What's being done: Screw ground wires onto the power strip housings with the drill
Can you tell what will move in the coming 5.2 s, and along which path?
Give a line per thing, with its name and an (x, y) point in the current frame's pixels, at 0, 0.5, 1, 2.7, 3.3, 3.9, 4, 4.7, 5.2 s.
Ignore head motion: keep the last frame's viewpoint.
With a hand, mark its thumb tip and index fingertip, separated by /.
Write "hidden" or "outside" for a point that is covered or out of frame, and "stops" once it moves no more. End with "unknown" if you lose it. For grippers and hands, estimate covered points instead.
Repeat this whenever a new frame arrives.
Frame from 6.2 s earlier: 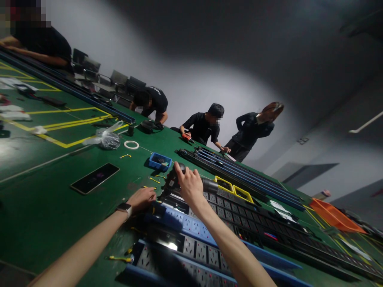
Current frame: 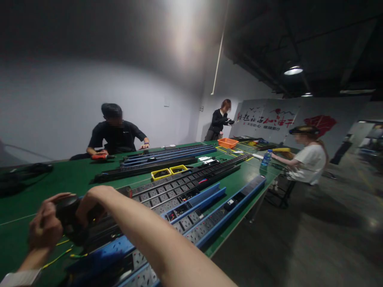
black cordless drill: hidden hidden (72, 217) (75, 212) (80, 209) (88, 207) (87, 207) (71, 214) (75, 212)

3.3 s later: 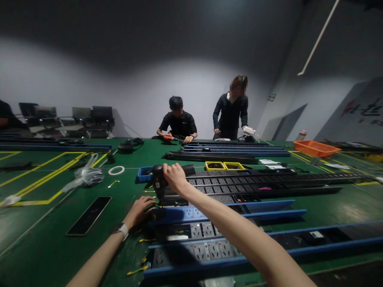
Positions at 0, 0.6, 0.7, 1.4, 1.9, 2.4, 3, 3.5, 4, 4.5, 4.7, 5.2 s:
black cordless drill: (164, 177) (167, 177) (167, 177) (159, 179) (161, 178) (156, 179) (156, 180) (156, 180) (159, 178) (162, 178) (161, 178) (160, 181)
right hand: (171, 175)/(167, 169) (175, 177)/(171, 169) (175, 177)/(171, 169) (164, 182)/(163, 173) (166, 183)/(164, 161) (160, 184)/(157, 167) (160, 184)/(157, 171) (160, 180)/(157, 171) (161, 179)/(164, 174) (163, 183)/(167, 174) (164, 181)/(167, 173) (168, 177)/(166, 175)

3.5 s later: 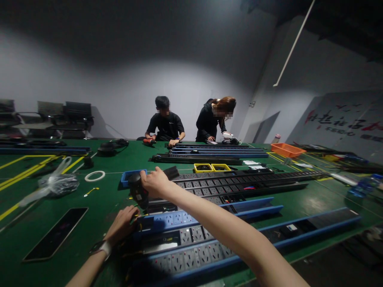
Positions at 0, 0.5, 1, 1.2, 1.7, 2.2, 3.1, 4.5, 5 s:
black cordless drill: (142, 186) (146, 184) (149, 183) (148, 183) (147, 186) (150, 186) (142, 184) (152, 182) (155, 180)
right hand: (146, 186)/(144, 176) (148, 185)/(151, 179) (151, 189)/(155, 178) (151, 186)/(154, 178) (156, 182)/(153, 180) (159, 184)/(155, 178) (144, 195)/(140, 166) (160, 183)/(148, 164) (162, 185)/(152, 164)

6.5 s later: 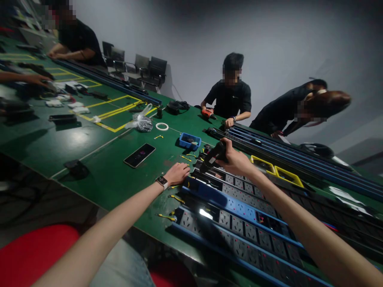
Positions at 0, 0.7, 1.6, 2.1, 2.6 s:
black cordless drill: (218, 155) (217, 155) (214, 155) (209, 157) (209, 153)
right hand: (217, 160)/(221, 141) (211, 159)/(223, 144) (207, 163)/(218, 141) (205, 164)/(215, 142) (213, 162)/(210, 136)

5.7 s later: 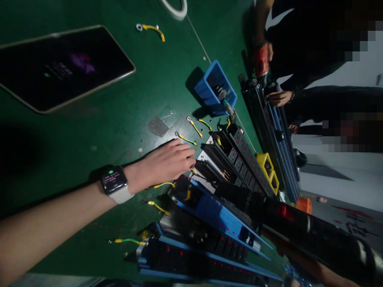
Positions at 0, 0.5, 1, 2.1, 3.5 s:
black cordless drill: hidden (306, 240) (263, 191) (271, 203) (295, 232)
left hand: (190, 169)/(189, 166) (192, 170)/(190, 167) (192, 178)/(189, 170) (266, 166)/(234, 155) outside/(336, 230)

